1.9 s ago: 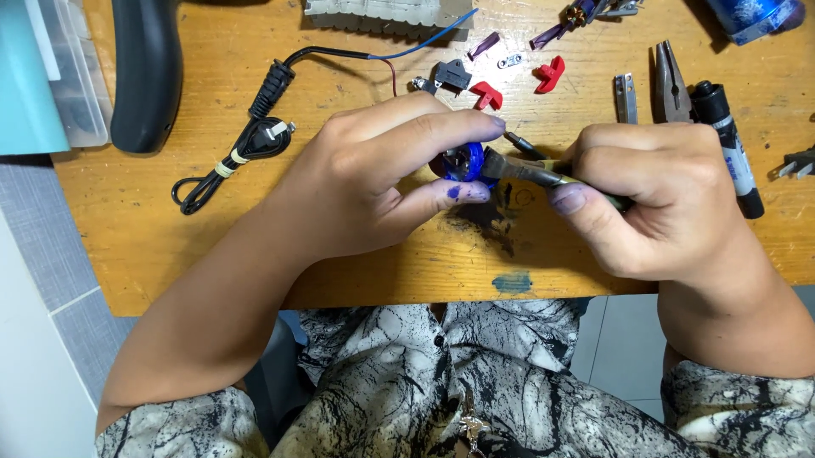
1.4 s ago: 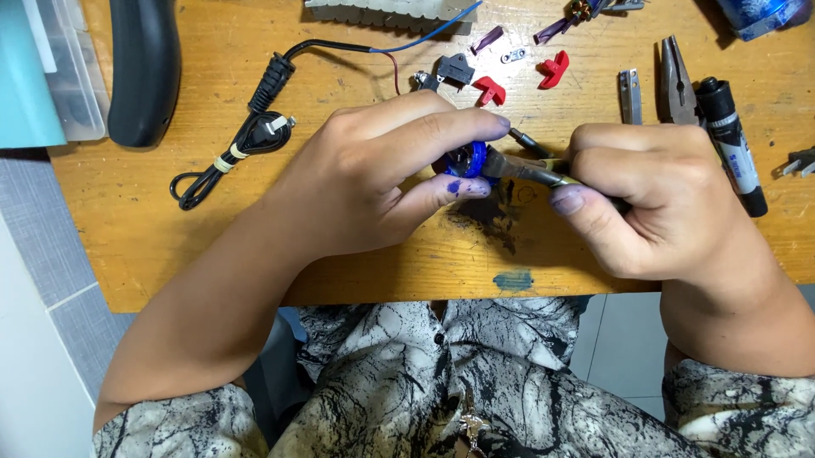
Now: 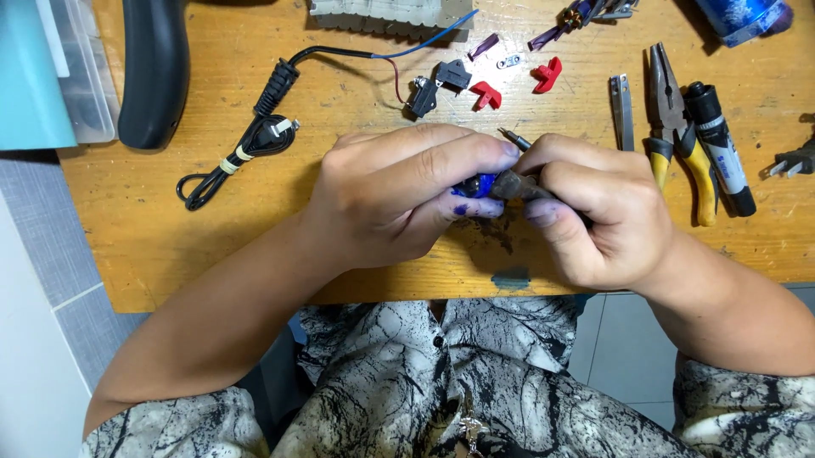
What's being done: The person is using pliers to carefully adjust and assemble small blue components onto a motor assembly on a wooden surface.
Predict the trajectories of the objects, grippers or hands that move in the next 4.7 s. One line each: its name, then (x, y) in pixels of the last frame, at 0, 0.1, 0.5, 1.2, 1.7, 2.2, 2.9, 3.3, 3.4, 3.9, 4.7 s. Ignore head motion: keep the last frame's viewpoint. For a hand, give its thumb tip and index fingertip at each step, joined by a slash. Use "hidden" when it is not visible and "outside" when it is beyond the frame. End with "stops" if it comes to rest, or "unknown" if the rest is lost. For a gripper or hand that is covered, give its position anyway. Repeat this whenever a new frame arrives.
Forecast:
cutting pliers with olive-yellow handles: (532, 190) (531, 187) (526, 183) (520, 165) (534, 169) (532, 180) (535, 191) (539, 194) (535, 193) (529, 186) (531, 171)
small motor assembly with blue wheel: (475, 186) (475, 182) (472, 176) (475, 157) (480, 162) (474, 172) (480, 188) (482, 194) (481, 191) (476, 178) (468, 159)
left hand: (493, 191)/(502, 154) (495, 190)/(499, 152) (499, 185)/(496, 141) (498, 159)/(490, 117) (504, 178)/(509, 127) (489, 185)/(509, 139) (486, 192)/(508, 160) (496, 199)/(514, 173) (493, 195)/(512, 170) (510, 194)/(507, 151) (501, 182)/(501, 112)
right hand: (531, 199)/(537, 219) (530, 197)/(535, 220) (524, 192)/(526, 220) (516, 184)/(526, 221) (535, 184)/(540, 202) (532, 195)/(529, 197) (537, 200)/(543, 210) (535, 205)/(542, 217) (533, 204)/(542, 221) (525, 199)/(530, 222) (547, 200)/(561, 232)

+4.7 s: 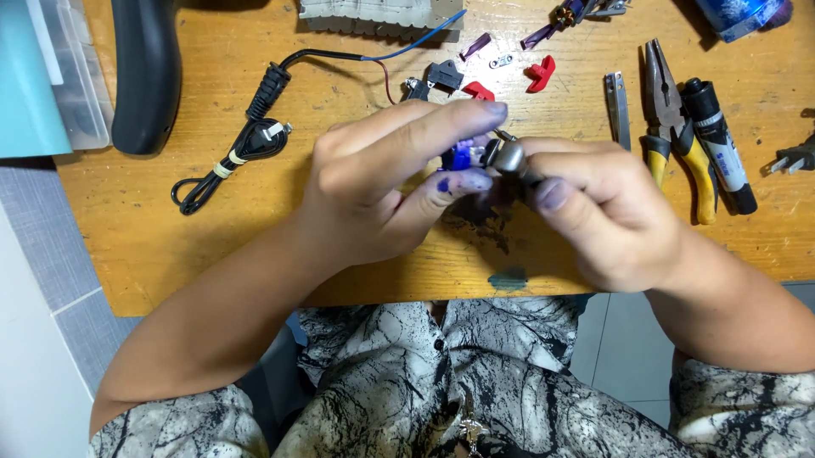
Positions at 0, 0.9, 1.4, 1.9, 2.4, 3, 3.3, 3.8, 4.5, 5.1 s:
cutting pliers with olive-yellow handles: (521, 168) (523, 170) (518, 167) (514, 162) (525, 180) (521, 185) (520, 186) (523, 188) (530, 200) (529, 200)
small motor assembly with blue wheel: (457, 156) (465, 161) (466, 154) (468, 151) (468, 175) (466, 178) (468, 179) (469, 170) (479, 193) (477, 186)
left hand: (490, 179)/(487, 109) (484, 177)/(507, 124) (478, 153)/(496, 124) (473, 143)/(493, 117) (468, 181)/(504, 143) (458, 171)/(499, 134) (455, 169)/(500, 136) (471, 180)/(498, 130) (487, 179)/(501, 142) (475, 180)/(499, 151)
right hand: (536, 196)/(552, 228) (528, 190)/(548, 222) (525, 181)/(541, 216) (521, 178)/(531, 213) (526, 197)/(545, 219) (522, 203)/(560, 232) (525, 203)/(554, 232) (530, 208)/(559, 236) (534, 215)/(561, 250) (532, 216)/(559, 250)

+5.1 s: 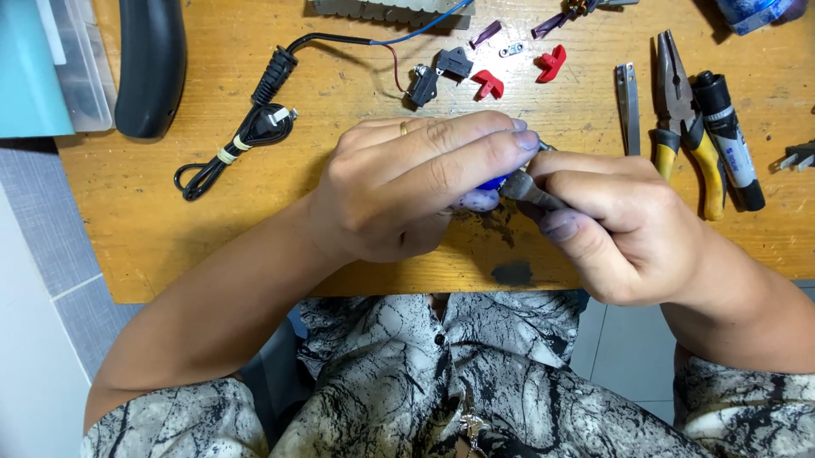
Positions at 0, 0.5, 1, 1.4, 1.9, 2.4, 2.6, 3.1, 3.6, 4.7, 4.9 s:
cutting pliers with olive-yellow handles: (542, 197) (543, 187) (538, 184) (541, 186) (538, 183) (532, 178) (528, 177) (564, 147) (553, 149) (549, 156) (557, 158)
small motor assembly with blue wheel: (492, 182) (494, 170) (484, 182) (483, 184) (486, 174) (485, 162) (475, 165) (470, 154) (478, 157) (483, 162) (488, 163)
left hand: (490, 176)/(518, 146) (501, 170)/(521, 142) (477, 188)/(518, 150) (494, 193)/(507, 153) (501, 182)/(509, 143) (503, 169)/(504, 126) (496, 173)/(497, 121) (498, 185)/(488, 101) (499, 187)/(503, 115) (485, 173)/(502, 123) (496, 174)/(509, 126)
right hand: (546, 214)/(572, 249) (546, 210)/(569, 238) (543, 202)/(581, 213) (552, 202)/(576, 218) (542, 197)/(550, 220) (530, 192)/(535, 222) (526, 193)/(533, 219) (540, 168)/(586, 170) (520, 159)/(565, 142) (523, 159)/(586, 166) (533, 157)/(588, 161)

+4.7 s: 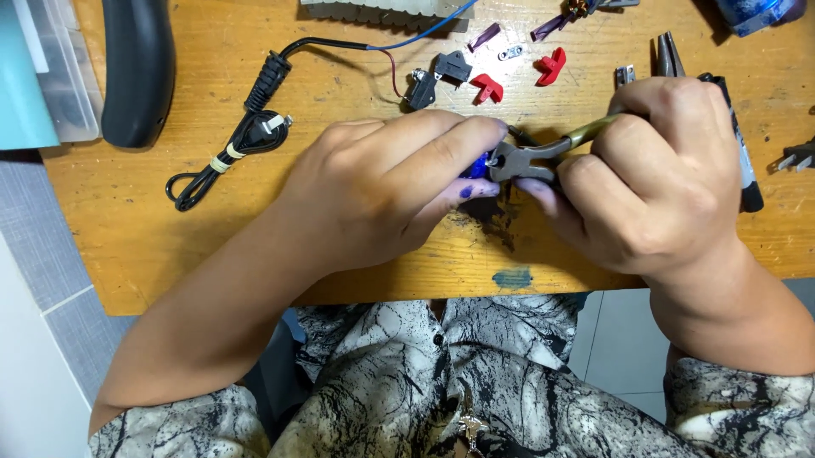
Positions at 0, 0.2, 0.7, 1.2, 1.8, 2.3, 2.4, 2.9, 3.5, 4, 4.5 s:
left hand: (479, 177)/(495, 128) (490, 178)/(501, 131) (488, 165)/(497, 125) (489, 168)/(496, 120) (493, 170)/(492, 112) (484, 182)/(496, 135) (485, 184)/(497, 138) (490, 182)/(505, 135) (459, 183)/(490, 131) (484, 181)/(493, 122) (481, 178)/(484, 126)
right hand: (517, 163)/(579, 169) (526, 161)/(581, 164) (527, 158)/(577, 161) (528, 156)/(586, 174) (531, 156)/(584, 179) (521, 165)/(582, 176) (519, 168)/(579, 172) (523, 169)/(583, 172) (523, 168)/(585, 176) (535, 164)/(591, 185) (533, 157)/(586, 183)

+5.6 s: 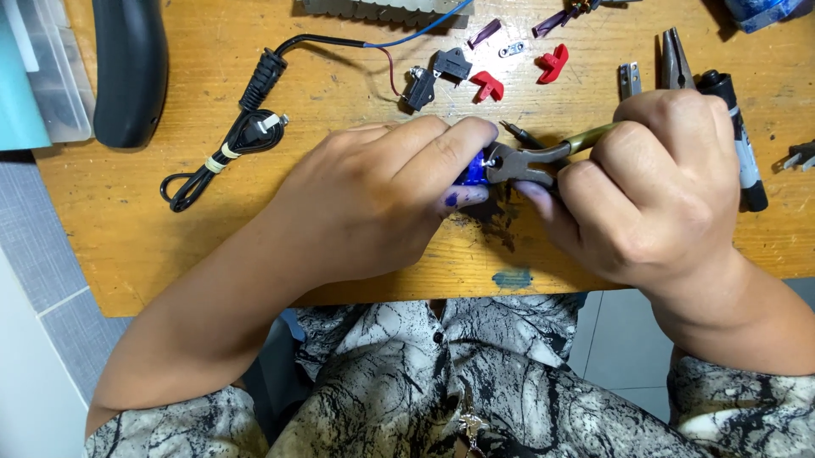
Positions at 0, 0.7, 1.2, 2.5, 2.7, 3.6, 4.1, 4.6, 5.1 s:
cutting pliers with olive-yellow handles: (540, 163) (554, 174) (556, 183) (537, 173) (541, 166) (525, 172) (550, 172) (545, 183) (539, 185)
small motor assembly with blue wheel: (474, 168) (482, 177) (482, 186) (461, 161) (456, 149) (469, 168) (480, 163) (481, 175) (476, 177)
left hand: (458, 180)/(485, 125) (478, 189)/(509, 132) (455, 193)/(509, 145) (429, 153)/(492, 121) (427, 148)/(488, 101) (464, 167)/(496, 125) (446, 154)/(499, 122) (456, 166)/(509, 140) (464, 174)/(505, 142)
right hand: (522, 156)/(583, 182) (534, 168)/(593, 183) (532, 186)/(585, 189) (548, 189)/(588, 221) (553, 180)/(587, 217) (544, 184)/(588, 223) (560, 188)/(605, 214) (560, 199)/(609, 232) (549, 200)/(587, 232)

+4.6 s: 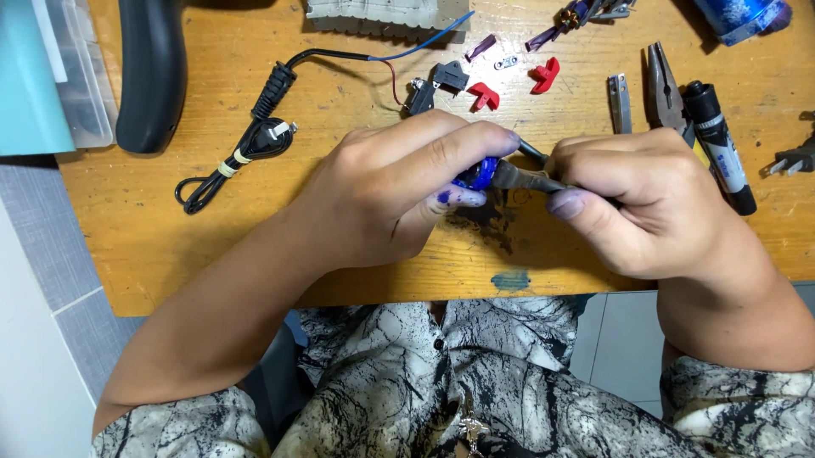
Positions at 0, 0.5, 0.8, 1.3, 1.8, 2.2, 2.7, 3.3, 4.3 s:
left hand: (455, 165)/(504, 139) (463, 174)/(501, 142) (462, 177)/(504, 145) (463, 178)/(506, 146) (437, 157)/(500, 130) (459, 166)/(502, 137) (451, 175)/(507, 149) (427, 162)/(500, 133) (444, 158)/(509, 144)
right hand: (554, 196)/(601, 228) (544, 197)/(580, 228) (544, 198)/(583, 234) (546, 191)/(591, 230) (539, 180)/(580, 215) (544, 185)/(589, 222) (546, 191)/(597, 229) (541, 181)/(587, 219) (547, 181)/(590, 223)

